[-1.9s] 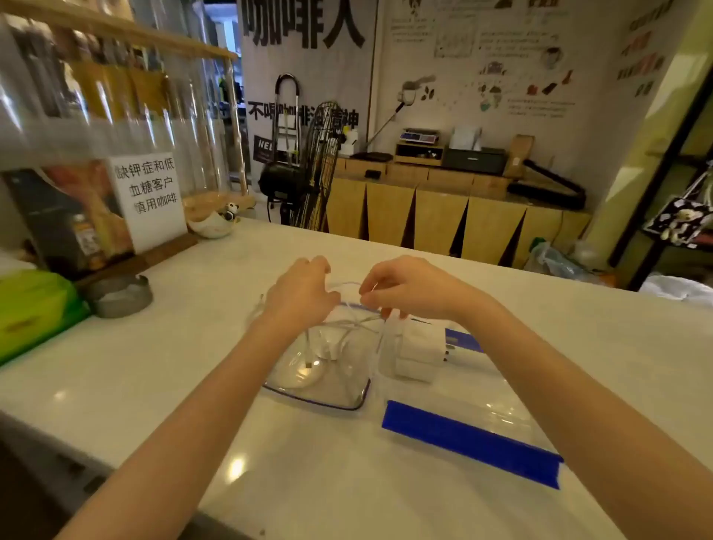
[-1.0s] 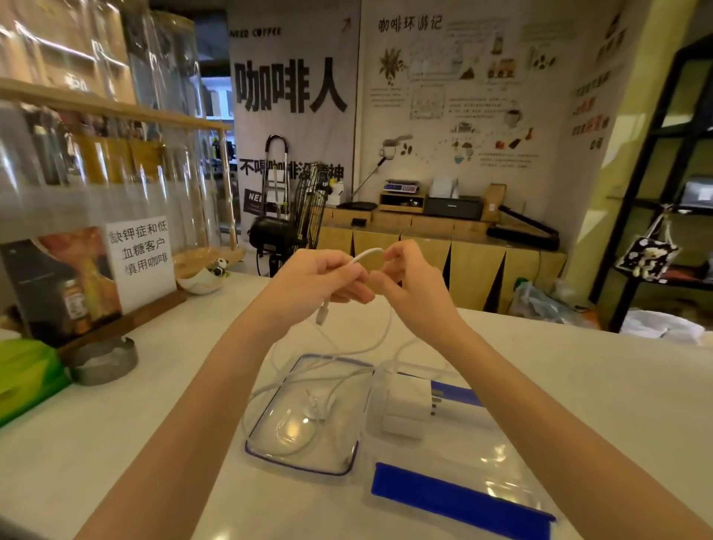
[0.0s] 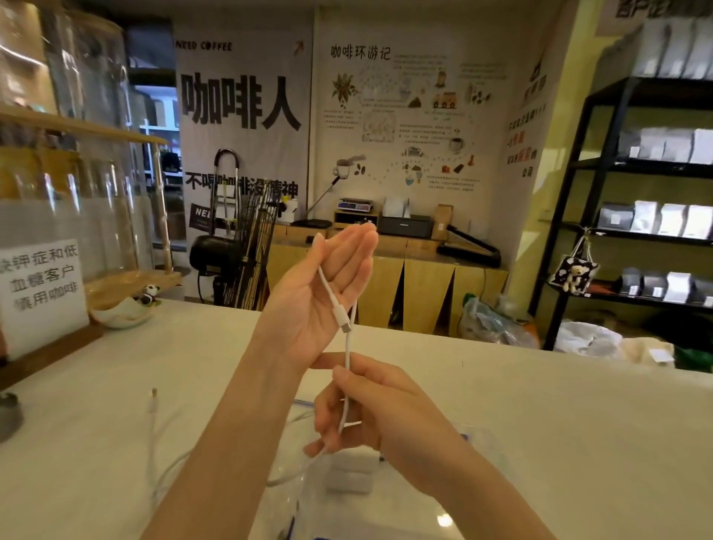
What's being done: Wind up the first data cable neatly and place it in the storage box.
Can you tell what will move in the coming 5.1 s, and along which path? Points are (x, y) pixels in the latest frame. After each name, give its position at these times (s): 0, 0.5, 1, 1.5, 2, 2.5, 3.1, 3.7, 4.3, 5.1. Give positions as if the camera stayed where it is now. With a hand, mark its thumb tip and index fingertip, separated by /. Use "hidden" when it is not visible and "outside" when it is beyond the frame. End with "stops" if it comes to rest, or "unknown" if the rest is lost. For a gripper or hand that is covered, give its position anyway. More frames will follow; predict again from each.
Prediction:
white data cable: (346, 384) (362, 451) (417, 439) (493, 436) (436, 352) (425, 428) (476, 405) (402, 306) (384, 375) (416, 331)
left hand: (326, 237)/(370, 227) (352, 258)/(377, 243) (385, 291)/(405, 288) (434, 340)/(453, 388) (418, 283)/(444, 303) (347, 266)/(385, 267) (428, 345)/(422, 394) unknown
right hand: (326, 366)/(295, 368) (345, 366)/(333, 359) (377, 343)/(371, 325) (453, 331)/(444, 311) (442, 297)/(429, 309) (367, 369)/(348, 368) (412, 363)/(403, 370) (419, 335)/(401, 327) (371, 387)/(359, 385) (416, 367)/(416, 379)

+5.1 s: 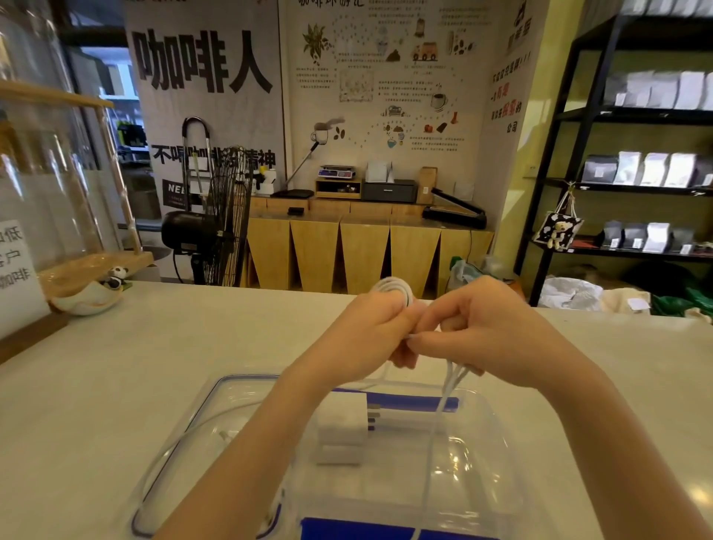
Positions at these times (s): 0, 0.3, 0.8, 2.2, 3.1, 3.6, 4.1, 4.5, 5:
white data cable: (399, 296) (407, 358) (393, 274) (393, 288) (413, 245) (423, 229) (358, 261) (355, 261) (326, 281)
left hand: (427, 298)/(424, 333) (410, 293)/(391, 346) (374, 259)/(373, 294) (377, 258)/(353, 295) (352, 238)/(363, 266) (363, 254)/(366, 284) (325, 244)/(311, 246) (318, 224)/(321, 226) (284, 227)/(294, 232)
right hand: (400, 334)/(401, 348) (437, 270)/(438, 295) (442, 283)/(428, 273) (430, 286)/(412, 289) (417, 247)/(383, 309) (489, 241)/(464, 245) (425, 272)/(424, 282) (418, 283)/(411, 286) (358, 337)/(337, 305)

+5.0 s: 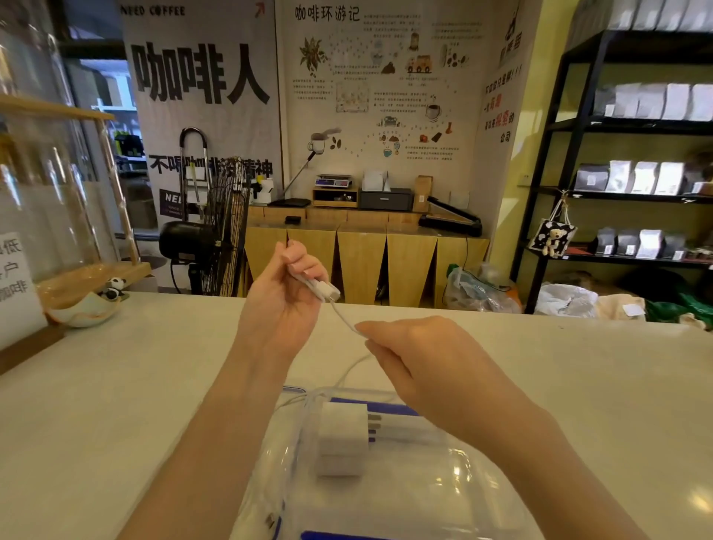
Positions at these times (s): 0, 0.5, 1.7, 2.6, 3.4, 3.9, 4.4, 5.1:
white data cable: (326, 293) (376, 304) (359, 317) (388, 342) (433, 307) (421, 318) (425, 340) (404, 302)
left hand: (285, 239)/(295, 245) (396, 300)/(398, 335) (334, 249)/(358, 264) (399, 276)/(405, 337) (426, 296)/(432, 317) (407, 290)/(403, 322) (418, 313)/(423, 338) (400, 282)/(407, 304)
right hand: (359, 348)/(337, 316) (382, 358)/(384, 345) (375, 367)/(352, 338) (388, 301)/(373, 318) (444, 268)/(442, 291) (446, 271)/(447, 280) (402, 309)/(396, 301) (411, 296)/(410, 290)

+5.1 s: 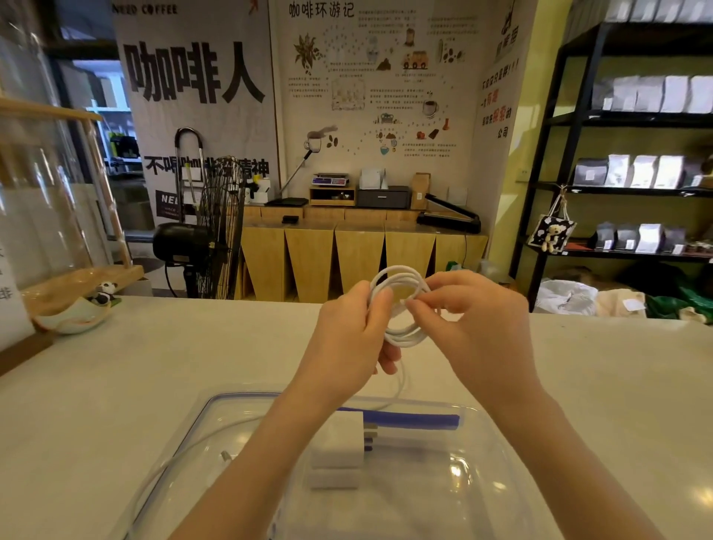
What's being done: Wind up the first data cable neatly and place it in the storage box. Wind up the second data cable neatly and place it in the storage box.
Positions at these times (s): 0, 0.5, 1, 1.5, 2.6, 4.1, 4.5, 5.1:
white data cable: (399, 306) (413, 311) (405, 351) (432, 422) (432, 473) stops
white data cable: (251, 419) (251, 419) (251, 419) (251, 419) (251, 419) (192, 489) (164, 429) (224, 395)
left hand: (394, 285)/(401, 309) (405, 284)/(411, 322) (398, 323)/(385, 359) (420, 396)/(407, 427) (417, 446)/(399, 463) (213, 398)/(221, 392) (129, 368)/(168, 370) (246, 350)/(280, 345)
right hand: (406, 300)/(405, 293) (403, 291)/(392, 294) (443, 320)/(468, 383) (445, 408)/(455, 425) (448, 425)/(443, 410) (198, 447)/(223, 446) (194, 386)/(187, 386) (230, 371)/(212, 349)

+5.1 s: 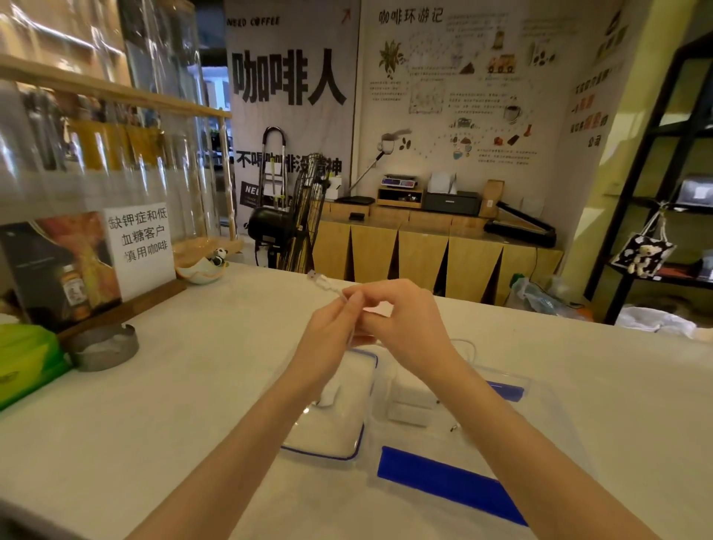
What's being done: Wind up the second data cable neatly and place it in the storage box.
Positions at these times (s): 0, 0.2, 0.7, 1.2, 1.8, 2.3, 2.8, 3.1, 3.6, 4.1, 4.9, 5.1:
white data cable: (351, 317) (384, 311) (424, 284) (467, 330) (446, 262) (463, 300) (515, 318) (554, 323) (444, 292) (468, 289) (451, 275) (449, 276)
left hand: (362, 293)/(384, 296) (397, 233)/(426, 242) (439, 169)/(502, 180) (498, 246)/(515, 303) (434, 217)/(469, 222) (446, 208)/(498, 215) (531, 282)/(544, 334) (499, 263)/(512, 289) (428, 218)/(471, 226) (467, 209)/(513, 243) (445, 236)/(480, 246) (431, 225)/(480, 235)
right hand: (349, 306)/(336, 289) (390, 269)/(400, 230) (394, 292)/(392, 319) (466, 264)/(474, 292) (447, 250)/(437, 271) (455, 299)/(452, 330) (497, 310)/(502, 309) (500, 267)/(493, 259) (429, 284)/(429, 316) (483, 291)/(508, 314) (457, 261)/(457, 287) (443, 291)/(451, 316)

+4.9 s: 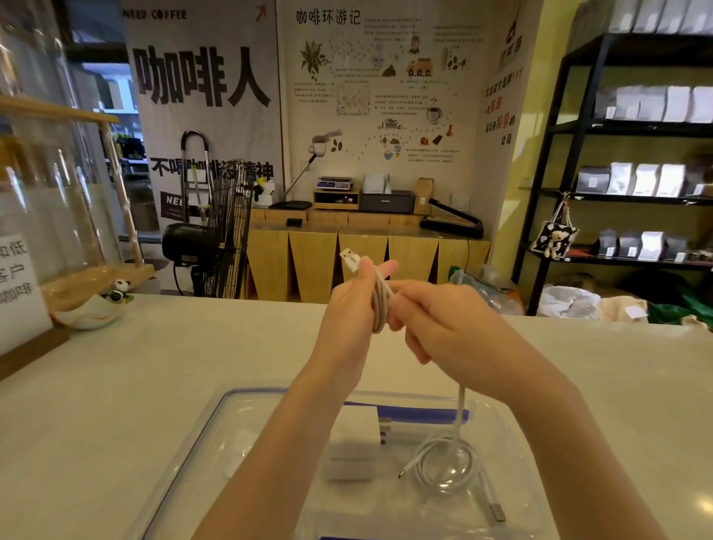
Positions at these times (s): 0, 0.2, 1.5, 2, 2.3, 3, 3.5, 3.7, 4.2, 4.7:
white data cable: (381, 303) (378, 307) (433, 323) (417, 294) (379, 302) (373, 304) (401, 298) (372, 299) (375, 306) (412, 332)
left hand: (369, 260)/(410, 265) (350, 249)/(407, 256) (457, 290)/(501, 347) (405, 281)/(441, 304) (365, 274)/(407, 289) (366, 239)/(432, 264) (401, 266)/(437, 302) (358, 257)/(401, 275) (363, 258)/(388, 274) (408, 281)/(422, 318)
right hand: (384, 292)/(386, 326) (370, 331)/(382, 363) (464, 287)/(453, 279) (507, 222)/(490, 218) (447, 253)/(436, 252) (402, 342)/(434, 370) (419, 272)/(412, 307) (382, 299)/(380, 335) (433, 289)/(416, 318) (419, 300)/(402, 282)

